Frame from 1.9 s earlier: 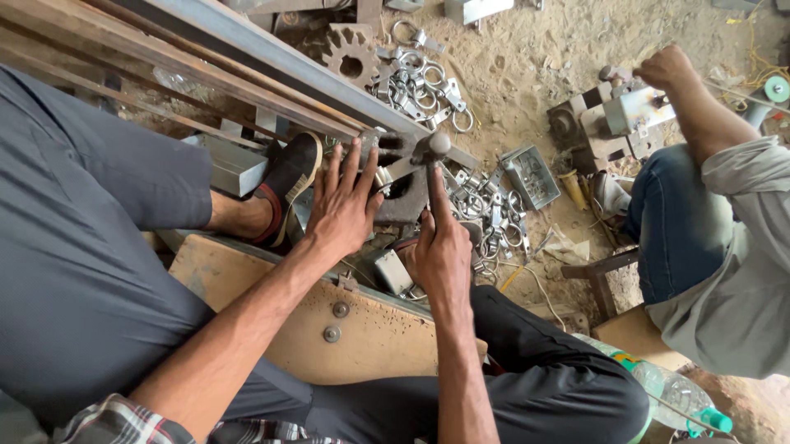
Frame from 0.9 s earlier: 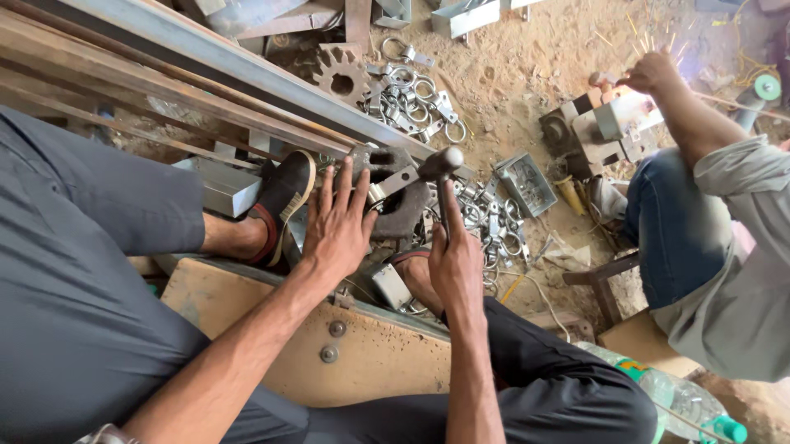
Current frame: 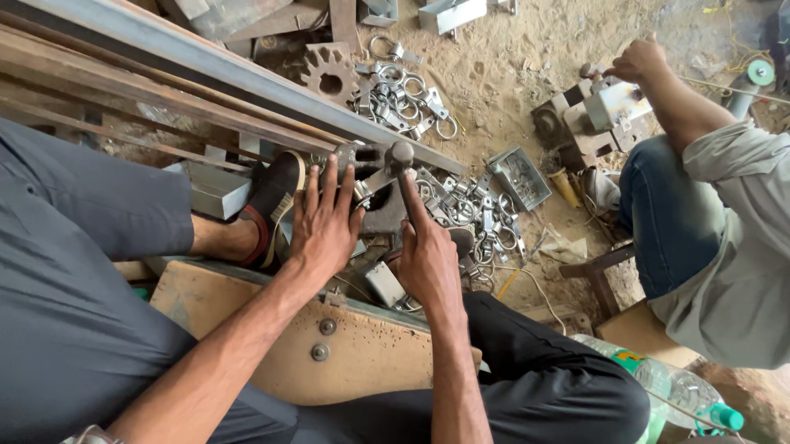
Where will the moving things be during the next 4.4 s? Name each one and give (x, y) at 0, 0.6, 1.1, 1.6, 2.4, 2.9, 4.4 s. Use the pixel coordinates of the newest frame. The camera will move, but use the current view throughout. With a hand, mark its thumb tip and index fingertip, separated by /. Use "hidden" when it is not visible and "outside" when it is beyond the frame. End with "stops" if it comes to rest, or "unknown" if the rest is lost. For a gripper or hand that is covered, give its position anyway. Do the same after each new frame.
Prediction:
ball-peen hammer with metal handle: (406, 187) (432, 196) (429, 192) (394, 189) stops
steel latch strap with ring: (367, 187) (361, 185) (353, 178) stops
left hand: (360, 208)/(346, 164) (324, 211)/(327, 194) (345, 204)/(331, 159) (346, 207)/(331, 161) (347, 206)/(330, 161) (344, 206)/(326, 160) (351, 213)/(332, 162)
right hand: (407, 222)/(409, 168) (424, 221)/(440, 182) (419, 212)/(437, 175) (388, 214)/(393, 163) (391, 218)/(397, 169) (395, 221)/(405, 170) (393, 216)/(398, 165)

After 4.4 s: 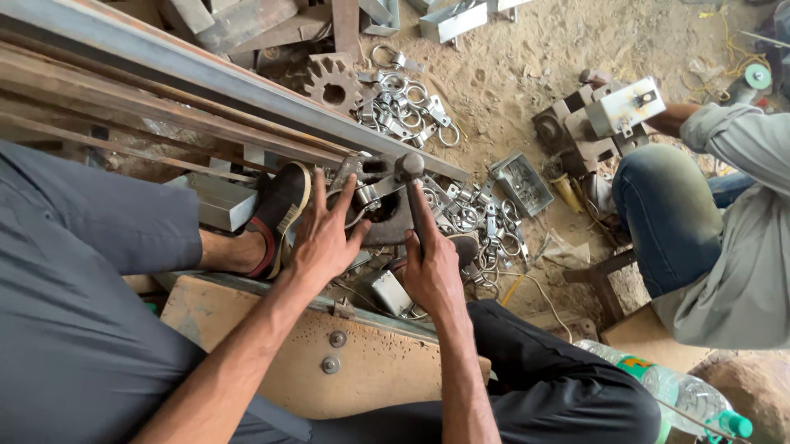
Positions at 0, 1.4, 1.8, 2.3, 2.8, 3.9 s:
ball-peen hammer with metal handle: (415, 202) (435, 204) (420, 206) (425, 194) (417, 206) (404, 227)
steel latch strap with ring: (372, 192) (364, 182) (369, 191) (378, 190) (370, 186) (445, 135)
left hand: (365, 226)/(347, 175) (325, 207)/(322, 195) (351, 210)/(330, 171) (368, 213)/(348, 171) (364, 214)/(351, 175) (365, 147)/(360, 149)
right hand: (410, 231)/(417, 181) (427, 226)/(444, 190) (412, 227)/(427, 187) (418, 225)/(431, 176) (413, 233)/(437, 185) (389, 247)/(434, 206)

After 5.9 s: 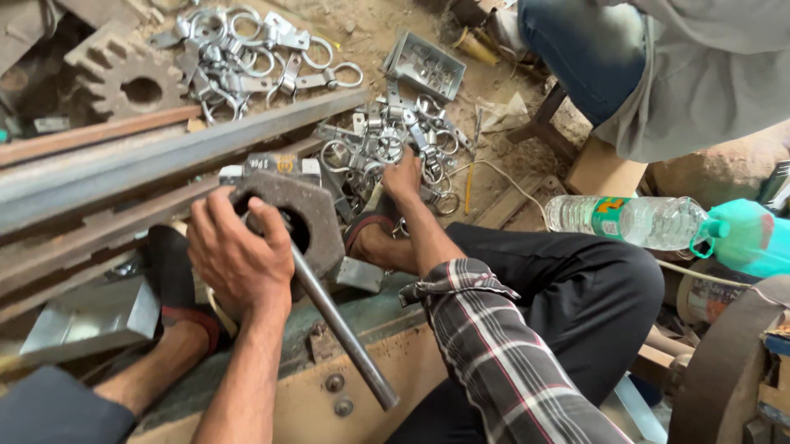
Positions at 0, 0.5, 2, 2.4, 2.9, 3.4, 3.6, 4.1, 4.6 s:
ball-peen hammer with metal handle: (314, 286) (319, 292) (311, 305) (307, 296) (307, 299) (307, 299) (306, 297) (283, 325) (319, 439)
steel latch strap with ring: hidden hidden (406, 232) (423, 210) (387, 217) (411, 193) (400, 199) (412, 217) (428, 213)
left hand: (256, 199)/(231, 193) (254, 207)/(233, 200) (250, 201)/(227, 194) (245, 206)/(228, 204) (244, 206)/(222, 199) (241, 208)/(221, 202) (244, 207)/(221, 200) (226, 229)/(193, 218) outside
right hand: (393, 162)/(406, 144) (426, 185)/(444, 159) (412, 221)/(419, 221) (443, 199)/(449, 217) (408, 206)/(409, 228) (428, 190)/(427, 207) (416, 195)/(422, 208) (416, 191)/(421, 203) (436, 202)/(431, 207)

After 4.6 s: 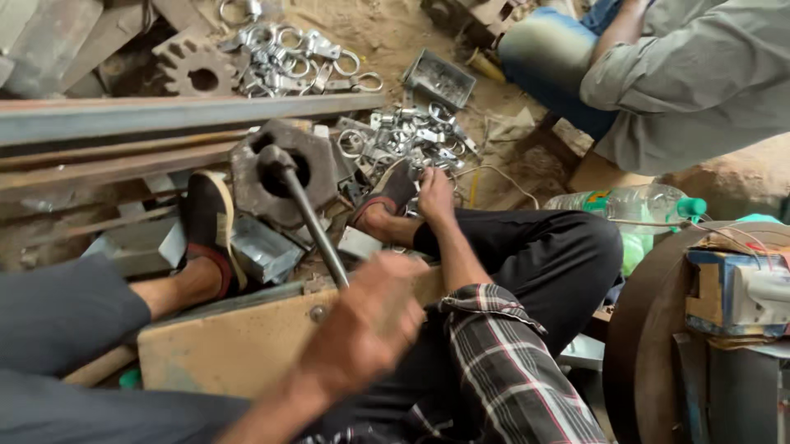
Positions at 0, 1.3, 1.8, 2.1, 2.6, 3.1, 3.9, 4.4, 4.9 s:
ball-peen hammer with metal handle: (305, 210) (305, 210) (305, 210) (305, 210) (305, 210) (305, 210) (337, 179) (362, 123) (348, 148)
steel latch strap with ring: (422, 180) (425, 179) (393, 102) (306, 112) (186, 54) (156, 101) (261, 192) (292, 208) (278, 203)
left hand: (413, 309)/(418, 271) (433, 346)/(438, 317) (324, 133)/(336, 132) (313, 89)/(325, 101) (205, 29)/(220, 56) (192, 123)/(197, 116) (269, 215)/(242, 189) (295, 255)/(270, 203) (294, 247)/(251, 217)
right hand: (429, 169)/(426, 177) (437, 174)/(426, 179) (414, 132)/(411, 146) (300, 293)/(290, 240) (212, 415)/(227, 380) (263, 291)/(264, 290) (346, 208)/(350, 187) (368, 166)/(373, 163) (358, 180)/(358, 182)

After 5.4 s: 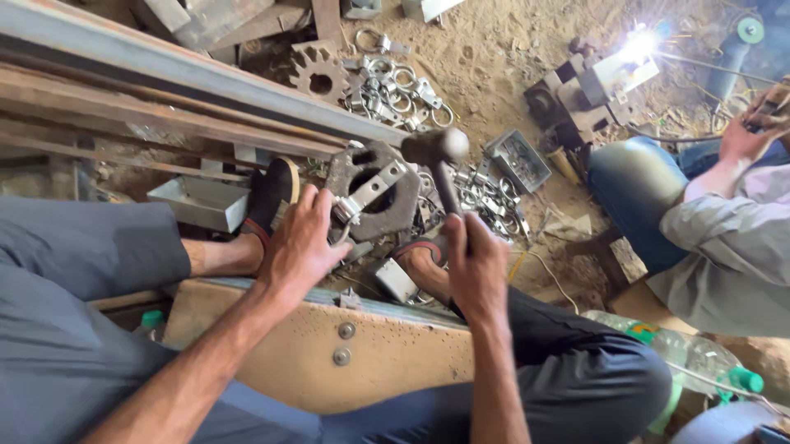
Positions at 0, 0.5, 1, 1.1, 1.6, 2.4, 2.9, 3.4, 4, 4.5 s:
ball-peen hammer with metal handle: (444, 187) (434, 195) (403, 212) (399, 209) (450, 189) (423, 189) (403, 200) (425, 192) (475, 196) (421, 189)
steel latch strap with ring: (353, 205) (354, 208) (349, 207) (347, 205) (343, 202) (344, 207) (345, 208) (336, 204) (343, 201) (337, 197)
left hand: (347, 246)/(329, 210) (348, 247)/(329, 205) (346, 243)/(326, 210) (341, 241)/(324, 207) (348, 235)/(300, 182) (344, 243)/(307, 193) (343, 245)/(314, 201) (319, 220)/(314, 232) (336, 236)/(313, 200) (332, 236)/(307, 195)
right hand: (451, 218)/(449, 234) (437, 219)/(439, 233) (416, 229)/(434, 247) (412, 231)/(432, 256) (453, 209)/(444, 233) (436, 207)/(427, 243) (423, 218)/(428, 249) (448, 210)/(435, 250) (463, 217)/(442, 234) (437, 213)/(430, 241)

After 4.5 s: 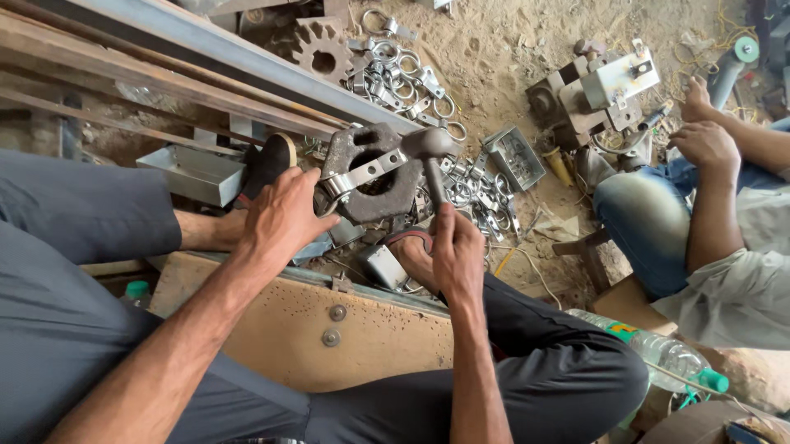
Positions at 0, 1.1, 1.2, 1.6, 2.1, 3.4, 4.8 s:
ball-peen hammer with metal handle: (434, 181) (461, 172) (475, 170) (420, 181) (440, 167) (395, 181) (404, 182)
left hand: (337, 221)/(315, 176) (342, 220)/(306, 181) (341, 221)/(311, 169) (344, 223)/(312, 167) (328, 225)/(315, 174) (333, 230)/(331, 155) (346, 229)/(338, 153)
right hand: (448, 208)/(436, 236) (473, 202)/(444, 228) (480, 204)/(456, 227) (423, 213)/(426, 238) (454, 196)/(432, 228) (407, 199)/(406, 239) (419, 199)/(409, 236)

